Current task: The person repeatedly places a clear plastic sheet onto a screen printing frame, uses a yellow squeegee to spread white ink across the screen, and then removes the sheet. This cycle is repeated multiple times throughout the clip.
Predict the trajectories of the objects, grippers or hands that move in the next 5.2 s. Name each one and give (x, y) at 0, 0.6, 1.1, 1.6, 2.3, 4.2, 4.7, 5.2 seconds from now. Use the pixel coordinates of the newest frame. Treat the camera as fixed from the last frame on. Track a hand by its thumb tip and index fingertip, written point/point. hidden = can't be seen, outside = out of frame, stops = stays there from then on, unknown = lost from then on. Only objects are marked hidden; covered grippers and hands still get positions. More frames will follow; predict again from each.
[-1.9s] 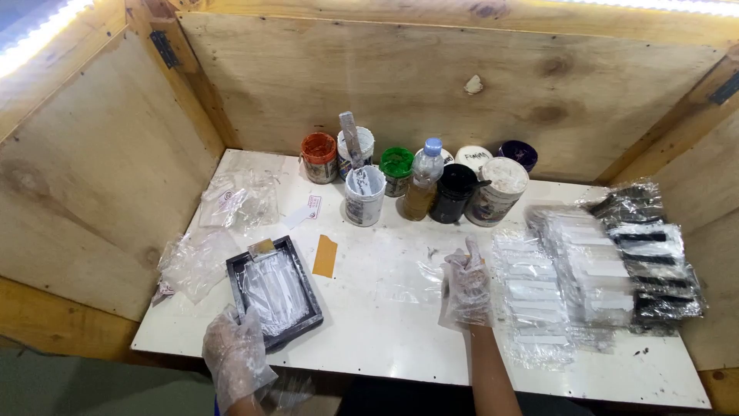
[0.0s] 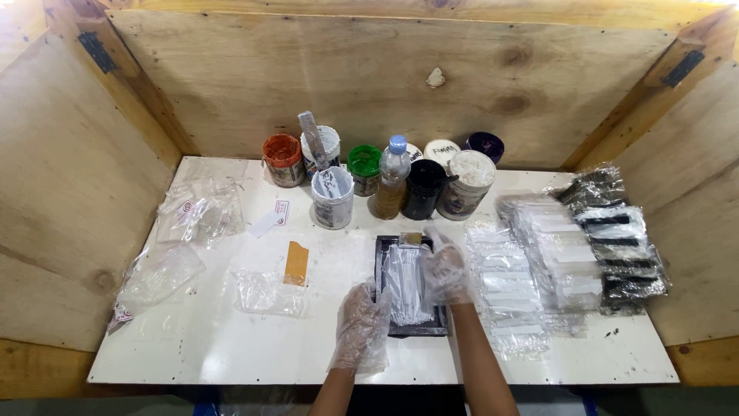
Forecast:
black screen printing frame: (411, 285) (410, 287) (409, 286) (409, 287) (410, 283) (406, 283) (408, 284) (456, 271)
yellow squeegee: (411, 239) (409, 279) (420, 304) (412, 276) (417, 284) (412, 236) stops
left hand: (385, 290)/(375, 309) (386, 291)/(383, 302) (385, 290)/(382, 305) (386, 289)/(382, 302) (390, 288)/(387, 301) (265, 299)/(274, 270) (361, 289)/(359, 270) (310, 282)/(319, 269)
right hand: (425, 255)/(423, 230) (417, 286)/(409, 275) (438, 311)/(414, 296) (425, 266)/(421, 266) (423, 295)/(416, 296) (431, 280)/(444, 264) (436, 278)/(440, 270) (479, 276)/(487, 267)

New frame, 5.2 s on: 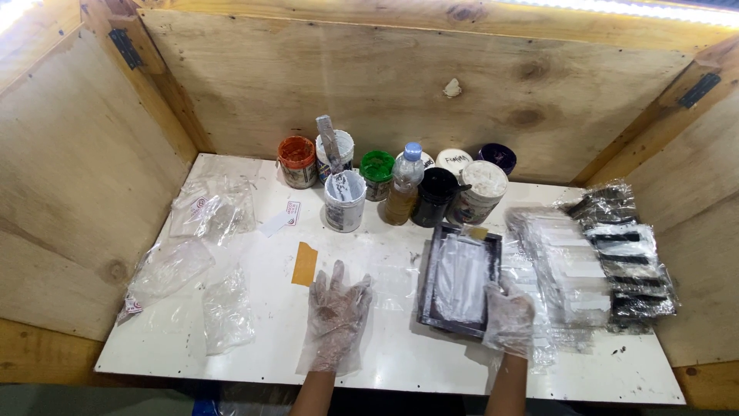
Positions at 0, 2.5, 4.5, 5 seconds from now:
black screen printing frame: (460, 282) (399, 291) stops
yellow squeegee: (475, 233) (404, 257) (405, 278) (403, 249)
left hand: (314, 284)/(323, 272) (371, 306)/(374, 284) (382, 297)/(381, 279) (378, 294)/(382, 279)
right hand: (482, 288)/(491, 279) (415, 276)/(405, 252) (410, 288)/(400, 282) (427, 250)/(409, 236)

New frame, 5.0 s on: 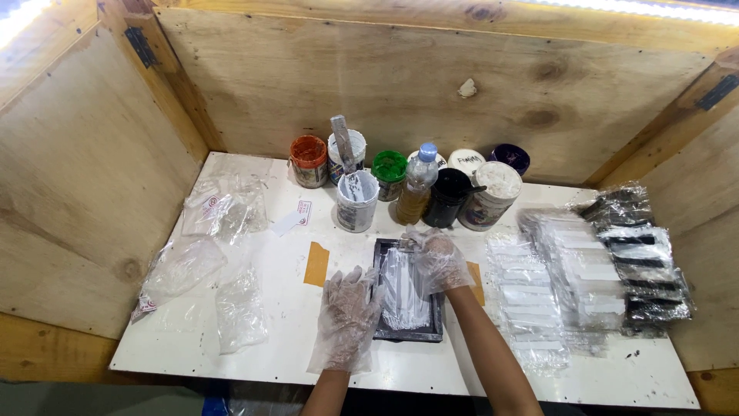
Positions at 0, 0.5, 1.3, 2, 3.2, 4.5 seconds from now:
black screen printing frame: (406, 290) (404, 292) (402, 289) (431, 289) (387, 288) (382, 284)
yellow squeegee: (410, 244) (428, 247) (428, 247) (428, 247) (428, 247) (392, 240)
left hand: (381, 291)/(386, 275) (333, 285)/(338, 274) (369, 283)/(360, 274) (327, 278)/(344, 270) (333, 286)/(321, 286) (359, 279)/(362, 281)
right hand: (431, 247)/(413, 233) (466, 283)/(440, 266) (428, 310)/(444, 299) (456, 314)/(467, 313) (411, 307)/(426, 297) (392, 260)/(399, 234)

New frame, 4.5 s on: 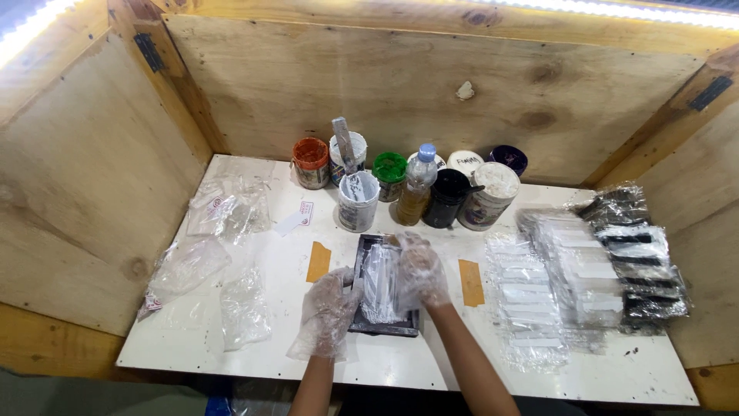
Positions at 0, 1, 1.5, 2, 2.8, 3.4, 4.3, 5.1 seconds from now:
black screen printing frame: (385, 285) (386, 286) (385, 284) (387, 284) (386, 286) (382, 283) (342, 281) (308, 284)
yellow squeegee: (394, 240) (384, 308) (395, 273) (393, 239) (309, 235) stops
left hand: (362, 280)/(365, 282) (365, 278)/(359, 276) (367, 276)/(360, 274) (362, 279)/(359, 274) (361, 285)/(359, 283) (362, 285)/(348, 262) (322, 282)/(313, 270) (287, 286)/(268, 276)
right hand: (394, 263)/(401, 237) (396, 312)/(402, 317) (403, 280)/(404, 279) (404, 241)/(393, 223) (446, 299)/(446, 258) (426, 295)/(424, 288) (440, 264)/(445, 282) (454, 270)/(448, 276)

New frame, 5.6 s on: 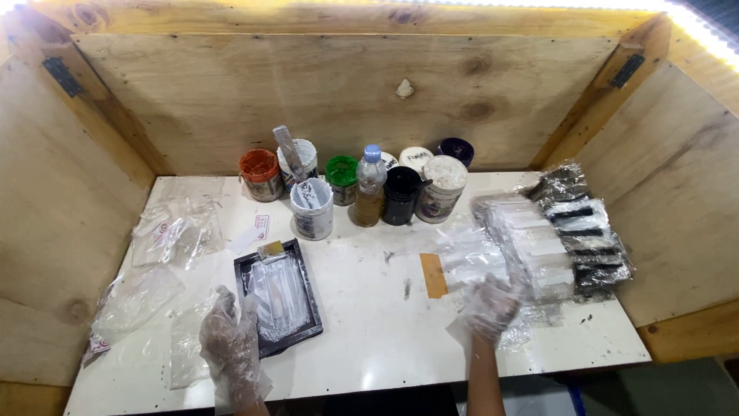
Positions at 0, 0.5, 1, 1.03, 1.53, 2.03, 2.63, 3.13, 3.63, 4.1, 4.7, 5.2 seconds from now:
clear plastic sheet: (468, 266) (480, 276) (475, 268) (475, 268) hidden hidden hidden hidden hidden hidden hidden hidden
clear plastic sheet: (191, 344) (191, 344) (191, 344) (191, 344) (191, 344) (191, 344) (191, 344) (149, 333) (203, 249) (190, 249) (207, 239) (207, 239)
crumpled clear plastic sheet: (194, 232) (194, 232) (194, 232) (194, 232) (194, 232) (195, 232) (216, 220) (209, 217) stops
left hand: (251, 298)/(224, 289) (254, 296)/(232, 283) (251, 288)/(257, 300) (254, 288)/(259, 300) (268, 252)/(242, 234) (226, 246)/(214, 245) (252, 231)/(223, 215) (190, 287)/(161, 272) (211, 256)/(220, 243) (173, 242)/(183, 223) (150, 300)/(181, 253) (276, 274)/(255, 249)
right hand: (509, 271)/(499, 286) (502, 292)/(521, 289) (510, 287)/(533, 297) (509, 288)/(524, 295) (392, 261)/(402, 245) (397, 259)/(410, 248) (409, 249)/(408, 263) (403, 265)/(413, 246) (402, 268)/(409, 248) (404, 265)/(411, 255) (281, 329)/(316, 243) (353, 267)/(370, 236)

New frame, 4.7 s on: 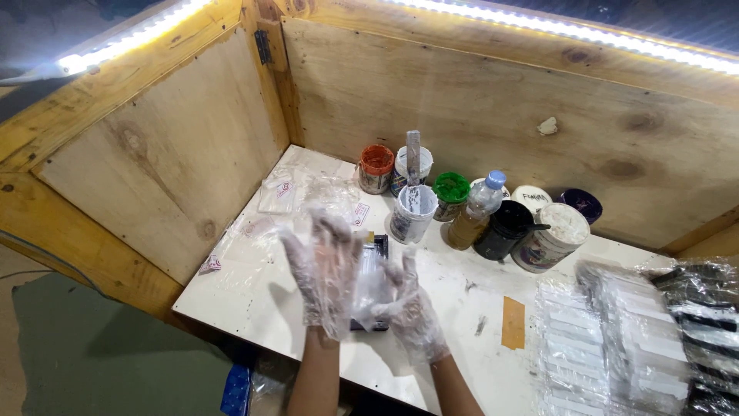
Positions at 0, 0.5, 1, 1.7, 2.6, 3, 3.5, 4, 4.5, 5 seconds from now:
clear plastic bag: (253, 236) (253, 236) (253, 236) (253, 230) (270, 244) (276, 261) (280, 258) (273, 253) (272, 260) (272, 260)
clear plastic sheet: hidden hidden hidden hidden hidden hidden hidden (288, 238) (419, 282) (454, 317)
left hand: (277, 241)/(310, 211) (378, 259)/(362, 231) (360, 231)/(361, 235) (278, 234)/(261, 242) (261, 235)/(249, 228) (264, 241)/(228, 228) (262, 253)/(269, 265) (281, 234)/(276, 237) (410, 268)/(405, 270) (425, 299)/(423, 307)
right hand: (362, 310)/(414, 245) (435, 281)/(459, 257) (483, 311)/(459, 264) (436, 284)/(460, 265) (442, 286)/(462, 269) (453, 294)/(461, 270) (454, 287)/(462, 269) (439, 288)/(461, 272) (445, 295)/(487, 275) (505, 300)/(501, 304)

